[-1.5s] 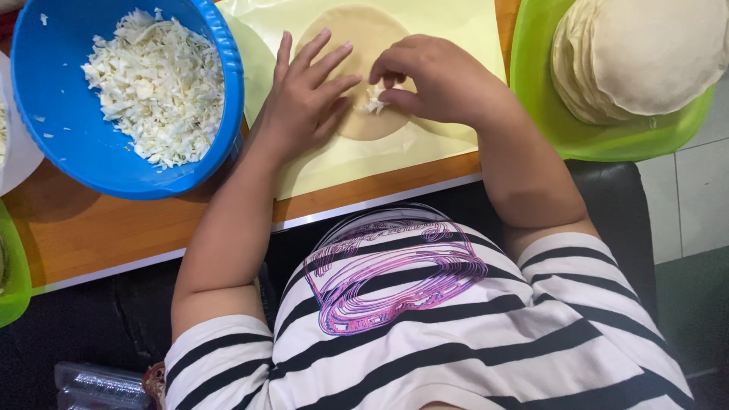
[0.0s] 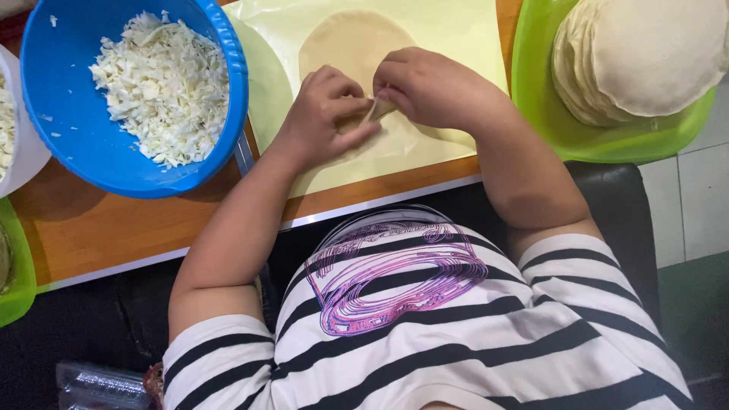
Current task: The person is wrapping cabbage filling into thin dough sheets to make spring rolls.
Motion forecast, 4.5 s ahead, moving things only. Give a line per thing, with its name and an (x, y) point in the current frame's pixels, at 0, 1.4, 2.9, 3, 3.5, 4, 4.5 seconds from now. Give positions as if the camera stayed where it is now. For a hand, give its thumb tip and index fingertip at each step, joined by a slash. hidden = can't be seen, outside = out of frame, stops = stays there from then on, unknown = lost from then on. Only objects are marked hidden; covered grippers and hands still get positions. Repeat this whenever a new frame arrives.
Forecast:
left hand: (375, 132)/(369, 108) (355, 93)/(362, 73) (352, 106)/(371, 70) (353, 105)/(371, 70) (352, 102)/(366, 69) (365, 105)/(371, 78) (364, 101)/(364, 66)
right hand: (383, 96)/(380, 89) (369, 64)/outside unknown

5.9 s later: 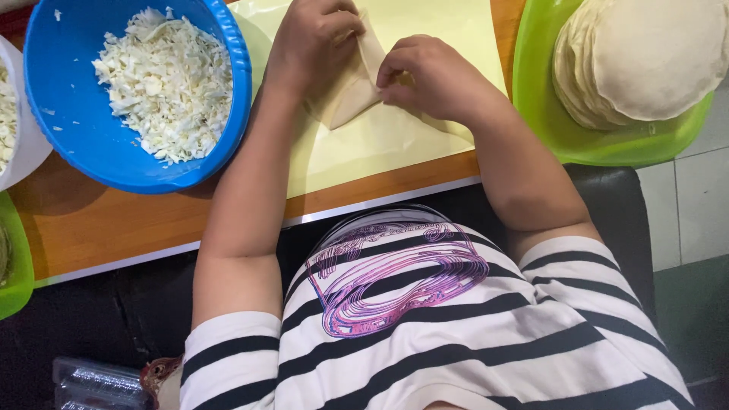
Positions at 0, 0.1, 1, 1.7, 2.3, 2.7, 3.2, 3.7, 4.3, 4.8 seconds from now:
thin round dough wrapper: (353, 75) (353, 75) (353, 75) (356, 78) (357, 72) (361, 73) (362, 67) (362, 64) stops
left hand: (351, 40)/(359, 27) (350, 38)/(355, 27) (340, 38)/(346, 37) (362, 60)/(361, 30) (355, 65)/(362, 27) (357, 65)/(358, 21) (361, 72)/(368, 36) (361, 76)/(365, 43) (332, 80)/(349, 77) (326, 82)/(344, 83)
right hand: (385, 105)/(386, 86) (385, 94)/(387, 82) (383, 102)/(382, 90) (381, 94)/(367, 59) (380, 93)/(376, 85) (376, 100)/(367, 60) (381, 98)/(368, 52) (389, 96)/(393, 80) (347, 130)/(335, 121) (353, 123)/(344, 115)

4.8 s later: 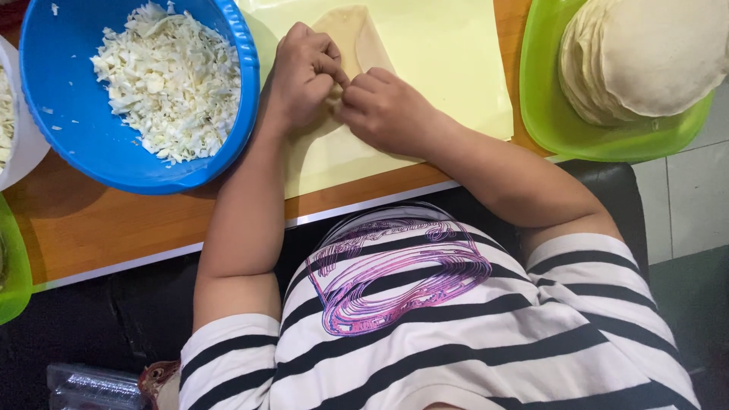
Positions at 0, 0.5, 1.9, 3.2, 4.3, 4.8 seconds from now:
left hand: (324, 81)/(342, 82) (345, 91)/(352, 73) (363, 53)/(365, 33) (357, 70)/(357, 32) (375, 107)/(370, 88) (357, 72)/(353, 69)
right hand: (352, 122)/(343, 115) (381, 101)/(365, 92) (390, 102)/(385, 92) (390, 82)/(373, 52) (391, 98)/(381, 76) (379, 59)/(367, 49)

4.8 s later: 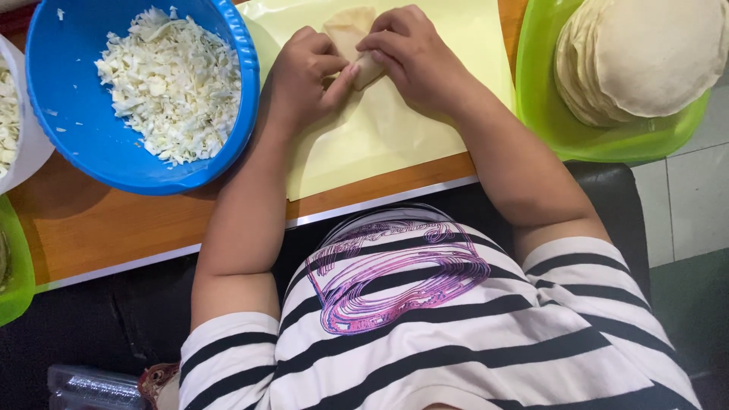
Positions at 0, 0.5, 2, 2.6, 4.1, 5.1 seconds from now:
left hand: (355, 71)/(351, 68) (351, 63)/(345, 59) (347, 53)/(347, 44) (343, 47)/(345, 34) (358, 58)/(356, 28) (363, 63)/(366, 33)
right hand: (376, 58)/(364, 48) (373, 54)/(372, 44) (382, 46)/(370, 36) (375, 44)/(373, 36) (372, 58)/(366, 20) (377, 55)/(383, 44)

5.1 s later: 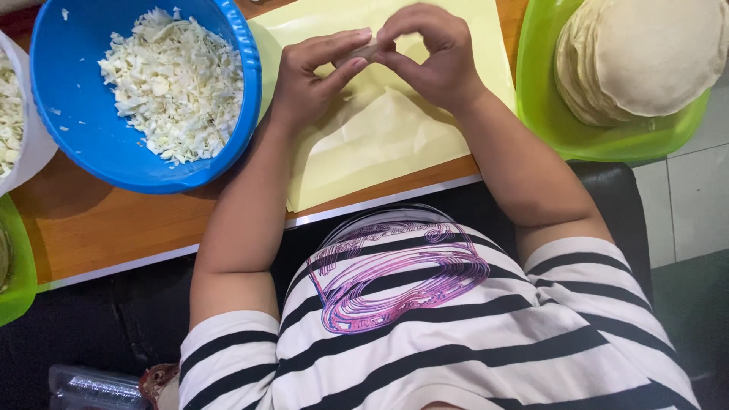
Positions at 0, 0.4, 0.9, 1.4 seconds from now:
left hand: (364, 64)/(367, 34) (364, 69)/(357, 25) (366, 68)/(358, 30) (364, 69)/(360, 52)
right hand: (378, 57)/(384, 45) (373, 59)/(365, 25) (369, 60)/(370, 50) (375, 57)/(379, 52)

